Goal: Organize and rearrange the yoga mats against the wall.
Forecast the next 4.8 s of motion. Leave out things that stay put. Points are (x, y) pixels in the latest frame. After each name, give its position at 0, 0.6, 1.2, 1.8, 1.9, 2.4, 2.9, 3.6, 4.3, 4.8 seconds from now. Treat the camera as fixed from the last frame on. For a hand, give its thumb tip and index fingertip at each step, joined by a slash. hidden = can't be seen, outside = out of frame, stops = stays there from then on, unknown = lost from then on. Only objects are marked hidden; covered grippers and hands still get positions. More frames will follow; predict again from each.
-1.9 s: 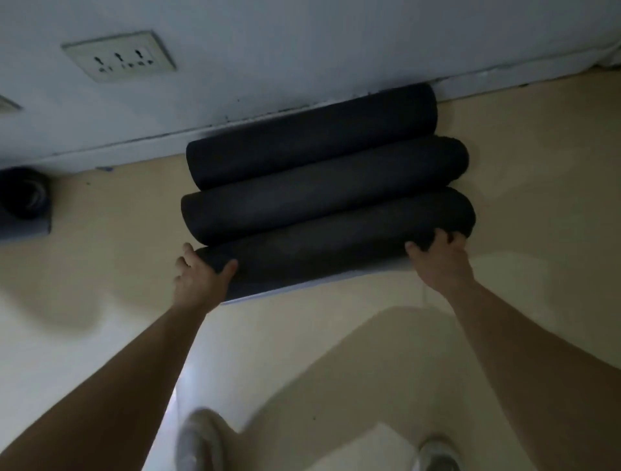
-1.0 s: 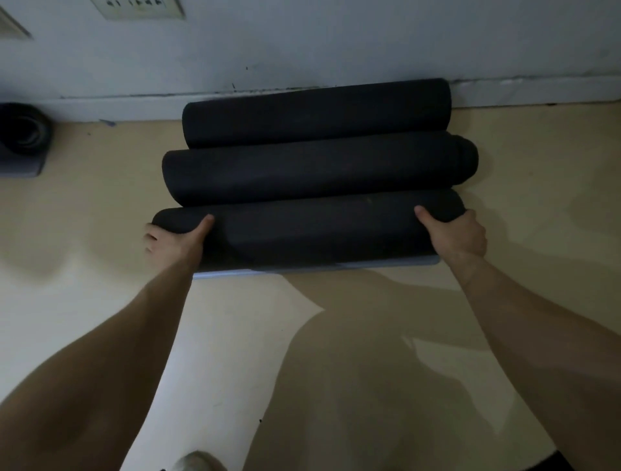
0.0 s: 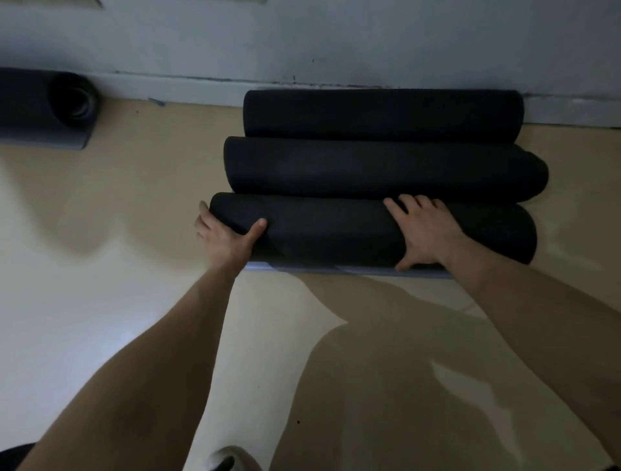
rolled black yoga mat: (371, 232) (376, 229) (307, 300) (113, 282) (58, 275) outside outside (41, 177) (25, 161) (25, 161)
left hand: (263, 220)/(201, 207) (305, 266)/(301, 265) (275, 272)/(262, 286) outside outside outside outside outside outside (9, 154)/(30, 160)
right hand: (388, 273)/(388, 196) (391, 272)/(386, 197) (280, 311)/(308, 257) outside outside outside outside outside outside (104, 129)/(160, 103)

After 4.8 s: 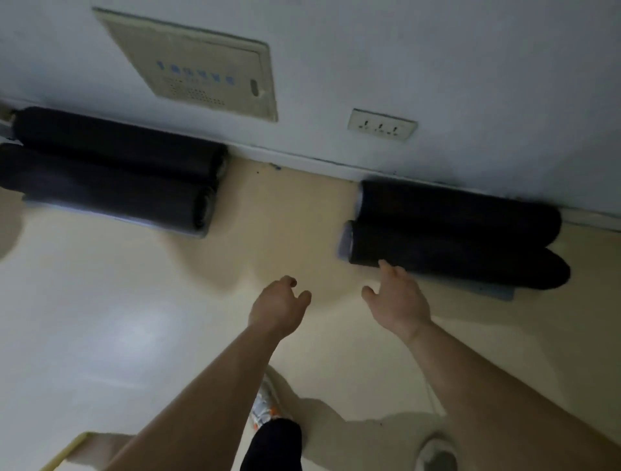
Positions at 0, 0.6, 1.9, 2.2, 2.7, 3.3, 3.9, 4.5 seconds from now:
rolled black yoga mat: (456, 255) (456, 255) (411, 237) (415, 241) (419, 242) (424, 239) (395, 291) (384, 309)
left hand: (306, 290)/(293, 279) (483, 366)/(454, 337) (396, 249)/(352, 247) (388, 241)/(345, 243) (386, 238)/(350, 233) (424, 275)/(421, 279) (387, 301)/(388, 306) (404, 314)/(367, 318)
right hand: (365, 284)/(382, 259) (592, 398)/(611, 383) (529, 270)/(558, 281) (512, 285)/(549, 283) (501, 287)/(555, 288) (469, 290)/(470, 243) (433, 331)/(443, 273) (408, 330)/(405, 289)

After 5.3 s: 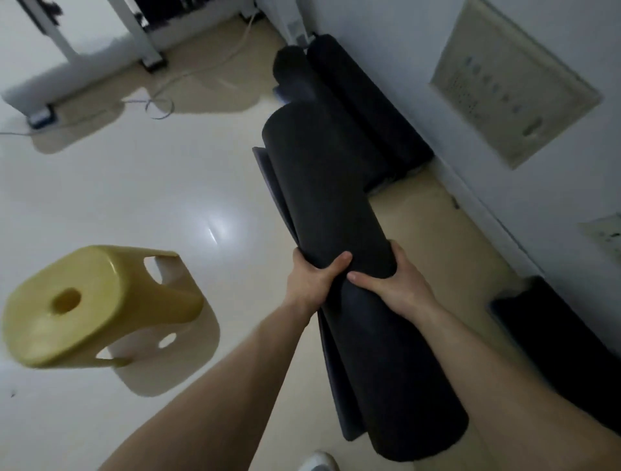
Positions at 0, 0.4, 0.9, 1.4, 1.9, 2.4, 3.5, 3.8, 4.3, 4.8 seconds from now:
rolled black yoga mat: (354, 272) (304, 190) (310, 174) (306, 165) (297, 160) stops
rolled black yoga mat: (563, 345) (563, 345) (563, 345) (563, 345) (563, 345) (563, 345) (560, 351) (559, 353) (557, 355) (557, 359)
left hand: (349, 254)/(316, 247) (277, 131)/(256, 145) (286, 138)/(276, 148) (285, 144)/(274, 149) (345, 155)/(330, 147) (495, 315)/(478, 288) (620, 419)/outside (573, 339)/(549, 307) (562, 327)/(515, 288) (562, 329)/(523, 283)
right hand: (347, 275)/(372, 243) (275, 141)/(296, 126) (286, 147)/(311, 128) (293, 139)/(311, 122) (385, 166)/(408, 151) (550, 350)/(581, 348) outside outside outside outside

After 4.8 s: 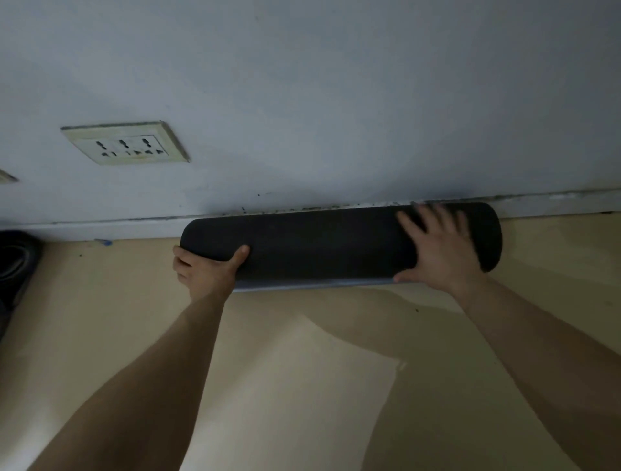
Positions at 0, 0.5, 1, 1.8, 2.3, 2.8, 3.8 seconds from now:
rolled black yoga mat: (340, 246) (340, 245) (340, 248) (298, 322) (288, 325) (230, 357) outside
left hand: (244, 246)/(175, 249) (298, 258)/(274, 287) (282, 243)/(280, 282) (253, 333)/(255, 329) (252, 303)/(249, 319) (212, 335)/(185, 341) outside
right hand: (389, 280)/(402, 208) (381, 279)/(350, 204) (374, 280)/(354, 202) (276, 361)/(281, 264) (255, 323)/(269, 268) (205, 358)/(228, 307) outside

